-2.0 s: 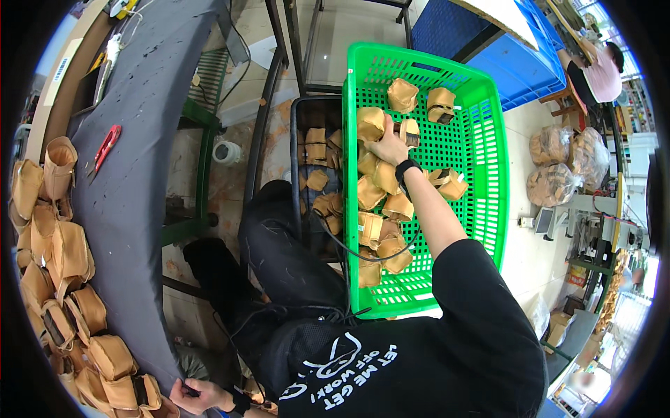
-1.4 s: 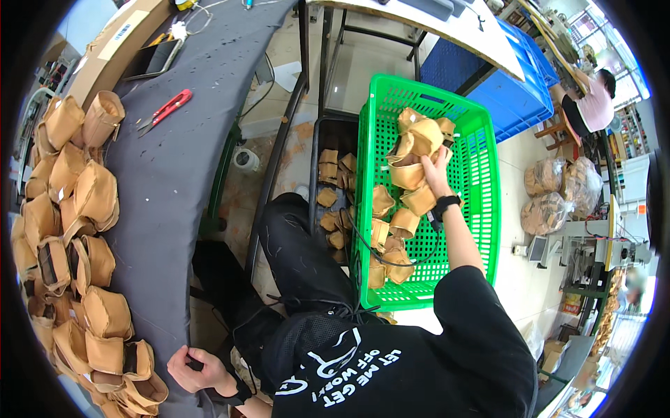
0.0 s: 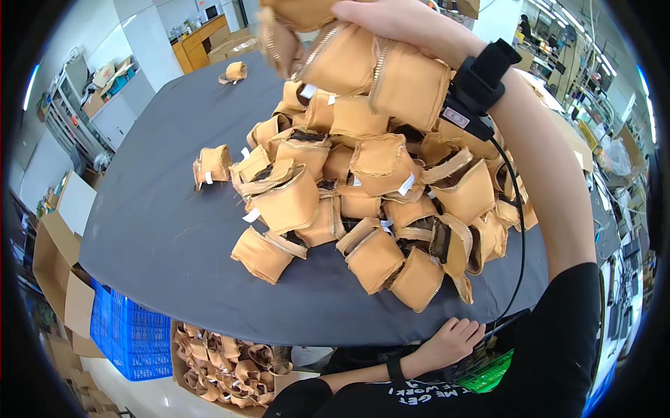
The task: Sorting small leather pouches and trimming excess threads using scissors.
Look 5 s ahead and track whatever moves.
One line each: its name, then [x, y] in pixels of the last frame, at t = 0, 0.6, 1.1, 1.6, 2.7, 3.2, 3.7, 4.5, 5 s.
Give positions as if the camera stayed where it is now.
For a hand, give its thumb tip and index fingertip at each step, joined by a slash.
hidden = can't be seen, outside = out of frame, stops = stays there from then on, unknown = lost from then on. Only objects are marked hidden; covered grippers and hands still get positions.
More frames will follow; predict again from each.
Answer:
bunch of tan leather pouches: [351, 57] [306, 141] [308, 144] [339, 102] stops
bunch of tan leather pouches: hidden hidden hidden hidden [470, 387] [472, 388] [518, 392] [495, 96] [504, 101]
left hand: [469, 344]/[482, 321] [470, 348]/[469, 343] [241, 283]/[252, 273] [335, 324]/[342, 322] [363, 277]/[356, 273] [368, 293]/[366, 288] [385, 312]/[385, 311] [401, 324]/[401, 322] [399, 325]/[399, 324]
right hand: [336, 7]/outside [273, 124]/[290, 90] [313, 164]/[301, 120] [558, 319]/[557, 277] [464, 390]/[492, 373] [482, 386]/[497, 371] [529, 380]/[536, 376] [521, 83]/[510, 77] [555, 119]/[551, 95]

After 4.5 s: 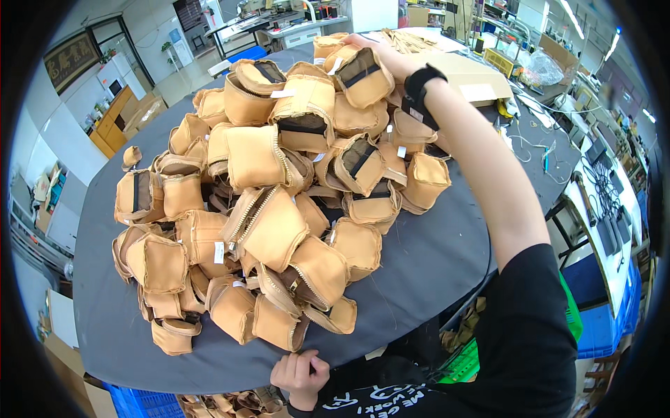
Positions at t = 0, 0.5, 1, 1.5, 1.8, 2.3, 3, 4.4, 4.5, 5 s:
bunch of tan leather pouches: [351, 73] [373, 73] stops
bunch of tan leather pouches: [513, 363] [513, 363] [513, 363] [513, 366] [512, 364] [526, 350] [537, 339] [545, 344] [544, 341] [550, 346]
left hand: [314, 355]/[314, 353] [310, 358]/[311, 356] [282, 336]/[285, 333] [271, 334]/[274, 331] [266, 331]/[267, 328] [299, 344]/[284, 338] [291, 348]/[273, 340] [255, 351]/[255, 350] [258, 353]/[259, 352] [275, 356]/[277, 355]
right hand: [363, 46]/[351, 46] [423, 63]/[412, 38] [552, 322]/[552, 309] [499, 356]/[524, 356] [507, 356]/[527, 354] [530, 342]/[548, 332] [535, 331]/[549, 330] [541, 325]/[543, 327] [543, 329]/[545, 330] [546, 340]/[543, 339]

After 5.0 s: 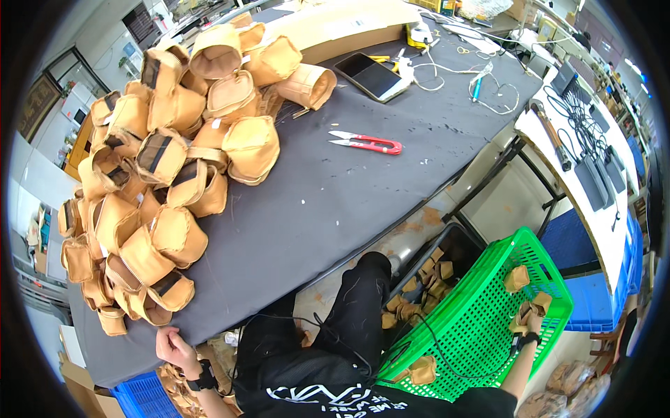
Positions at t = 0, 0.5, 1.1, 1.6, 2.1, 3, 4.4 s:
bunch of tan leather pouches: [530, 313] [543, 288] [325, 102] stops
pair of tan leather pouches: [419, 371] [419, 371] [419, 371] [419, 371] [413, 362] [530, 201] [292, 51]
left hand: [167, 337]/[171, 337] [178, 332]/[180, 331] [181, 334]/[184, 333] [163, 326]/[174, 326] [158, 324]/[168, 323] [179, 333]/[182, 331] [160, 333]/[168, 333]
right hand: [524, 307]/[520, 305] [554, 319]/[557, 285] [343, 93]/[325, 57] [505, 277]/[521, 247] [387, 376]/[400, 354] [555, 225]/[551, 207] [500, 278]/[517, 268]

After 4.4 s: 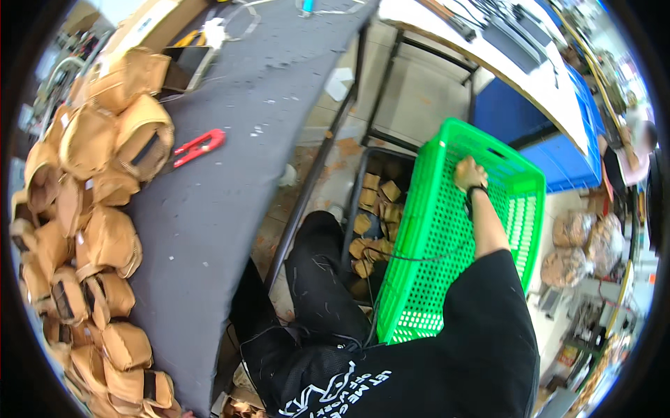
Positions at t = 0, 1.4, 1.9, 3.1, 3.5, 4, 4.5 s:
tan leather pouch: [465, 170] [116, 66] [135, 73] stops
green plastic basket: [455, 235] [455, 235] [468, 247] [448, 228] [444, 208] stops
right hand: [457, 176]/[471, 157] [95, 131]/[84, 63] [520, 298]/[528, 293] [455, 328]/[461, 322] [465, 299]/[464, 293] [445, 316]/[452, 317] [414, 302]/[420, 295]

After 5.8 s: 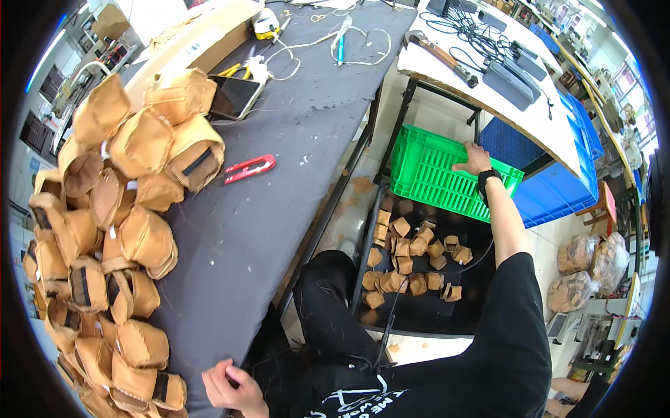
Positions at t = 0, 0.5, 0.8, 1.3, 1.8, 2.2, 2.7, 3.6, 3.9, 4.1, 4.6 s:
green plastic basket: [452, 176] [447, 156] [434, 151] [434, 149] [438, 154] stops
black plastic bin: [427, 266] [427, 266] [427, 266] [427, 266] [433, 265] [433, 257] [426, 253] [419, 255] [415, 258] [401, 257] [402, 251]
left hand: [225, 365]/[226, 362] [214, 361]/[216, 365] [211, 370]/[213, 375] [209, 378]/[206, 379] [221, 360]/[219, 362] [231, 356]/[230, 353] [244, 356]/[238, 350] stops
right hand: [453, 171]/[464, 143] [451, 164]/[462, 147] [435, 177]/[443, 167] [431, 182]/[435, 165] [369, 334]/[371, 310] [356, 314]/[359, 310] [351, 297]/[353, 294] [332, 288]/[333, 284] [327, 292]/[329, 287] [311, 295]/[319, 294] [312, 287]/[310, 280]

